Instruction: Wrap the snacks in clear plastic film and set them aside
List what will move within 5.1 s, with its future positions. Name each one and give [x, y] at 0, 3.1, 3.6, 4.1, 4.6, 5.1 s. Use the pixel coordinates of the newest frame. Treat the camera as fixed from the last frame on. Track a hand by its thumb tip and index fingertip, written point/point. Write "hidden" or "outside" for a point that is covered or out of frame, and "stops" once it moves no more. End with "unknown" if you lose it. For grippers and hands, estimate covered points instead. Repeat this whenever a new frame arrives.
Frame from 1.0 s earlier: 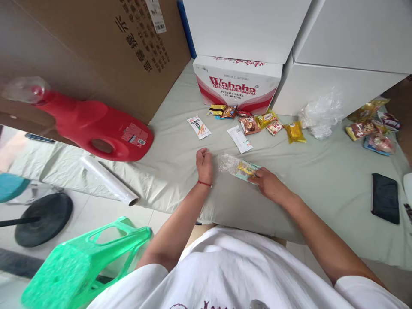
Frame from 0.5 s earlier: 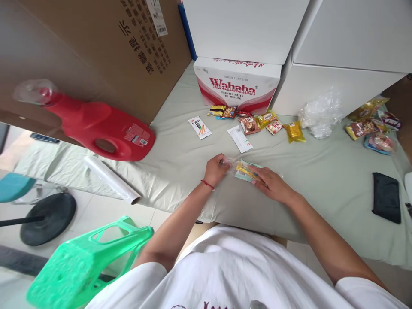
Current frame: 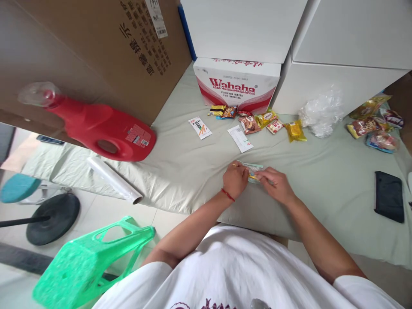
green and yellow snack bundle in film: [252, 173] [381, 137] stops
yellow snack bundle in film: [368, 108] [371, 110] [360, 143] [352, 133] [351, 122] [347, 122]
left hand: [246, 169]/[249, 175] [197, 195]/[197, 195] stops
right hand: [259, 176]/[253, 175] [374, 117]/[379, 107] [370, 144]/[374, 138] [373, 133]/[374, 132] [351, 133]/[352, 128] [347, 129]/[346, 130]

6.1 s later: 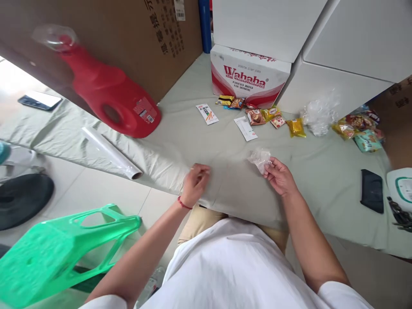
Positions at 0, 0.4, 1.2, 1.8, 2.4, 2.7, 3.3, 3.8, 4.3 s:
clear plastic film sheet: [259, 160] [254, 163] [253, 167] [260, 156] [256, 160] [254, 160] [257, 153] [260, 169] [260, 162]
left hand: [209, 172]/[210, 171] [247, 157]/[242, 159] [256, 167]/[253, 168] [246, 148]/[242, 150] [243, 141]/[242, 147] [251, 149]/[247, 154] [238, 137]/[236, 146] [243, 141]/[240, 149] [235, 139]/[229, 137]
right hand: [264, 165]/[266, 159] [263, 167]/[266, 167] [260, 157]/[262, 157] [277, 153]/[280, 153] [271, 153]/[271, 155] [273, 153]/[275, 149] [282, 154]/[282, 155] [318, 170]/[321, 169] [275, 184]/[273, 184]

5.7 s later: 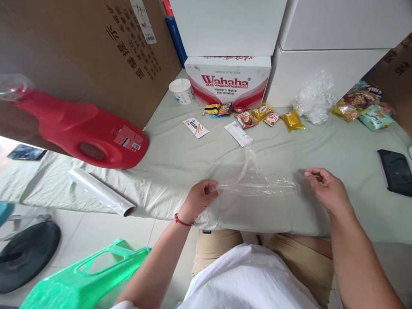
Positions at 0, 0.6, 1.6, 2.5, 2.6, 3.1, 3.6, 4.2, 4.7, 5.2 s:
clear plastic film sheet: [257, 179] [252, 170] [253, 180] [251, 175] stops
red and cream snack packet: [271, 118] [271, 118] [271, 118] [271, 118] [271, 118] [277, 120] [246, 161] [245, 165] [247, 167] [247, 167]
red and cream snack packet: [239, 109] [239, 109] [239, 109] [239, 109] [239, 109] [239, 109] [239, 109] [239, 109] [239, 109] [244, 158]
golden yellow snack packet: [293, 121] [293, 121] [293, 121] [293, 121] [293, 121] [304, 124] [297, 124] stops
left hand: [221, 190]/[217, 187] [221, 158]/[222, 167] [232, 165]/[228, 154] [230, 157]/[230, 151] [229, 159]/[229, 151] stops
right hand: [304, 173]/[305, 173] [274, 156]/[275, 160] [271, 213]/[262, 197] [300, 175]/[294, 174] [293, 149]/[288, 148] [278, 123]/[279, 122] [250, 162]/[253, 161] [243, 161]/[243, 154] [239, 107]/[241, 106] [241, 151]/[241, 154]

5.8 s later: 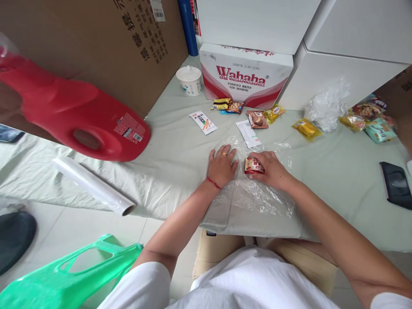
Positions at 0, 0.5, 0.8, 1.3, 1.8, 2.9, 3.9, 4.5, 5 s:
clear plastic film sheet: [261, 180] [261, 180] [261, 180] [254, 173] [253, 166] [258, 168] [244, 174] [256, 176] [258, 176]
red and cream snack packet: [254, 164] [256, 164] [255, 169] [262, 176] [262, 176] [257, 175] [248, 175] [260, 177] [261, 177]
left hand: [236, 161]/[237, 151] [236, 160]/[236, 151] [230, 154]/[230, 147] [224, 209]/[225, 197] [221, 180]/[221, 183] [251, 175]/[252, 175] [218, 159]/[213, 156] [256, 174]/[258, 181] [255, 177]/[250, 170]
right hand: [250, 175]/[247, 155] [252, 172]/[249, 156] [254, 180]/[252, 159] [283, 214]/[277, 212] [291, 182]/[287, 184] [263, 147]/[262, 149] [258, 193]/[249, 188] [274, 179]/[265, 180] [275, 179]/[274, 183]

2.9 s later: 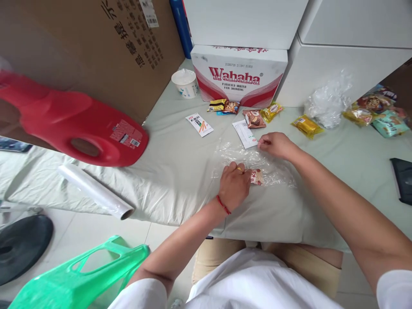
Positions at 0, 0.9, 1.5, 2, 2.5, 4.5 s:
clear plastic film sheet: [257, 169] [248, 177] [262, 180] [265, 180] [276, 185] hidden
red and cream snack packet: [255, 177] [247, 177] [259, 179] [262, 179] [273, 183] hidden
left hand: [249, 176]/[250, 176] [215, 161]/[211, 158] [254, 176]/[256, 182] [253, 178]/[248, 171] [270, 209]/[282, 194] [194, 88]/[187, 83]
right hand: [261, 147]/[260, 149] [256, 195]/[247, 190] [271, 181]/[262, 182] [273, 181]/[273, 185] [277, 186]/[266, 176] [314, 161]/[310, 158]

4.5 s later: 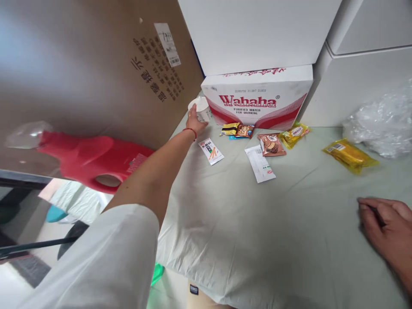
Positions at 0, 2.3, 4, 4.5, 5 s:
white patterned paper bowl: [201, 109] [278, 252] outside outside outside
small wad of plastic film: [198, 103] hidden [329, 132] stops
left hand: [207, 114]/[201, 110] [256, 270]/[271, 272] [204, 231]/[205, 222] [203, 231]/[205, 223] [200, 233]/[203, 229]

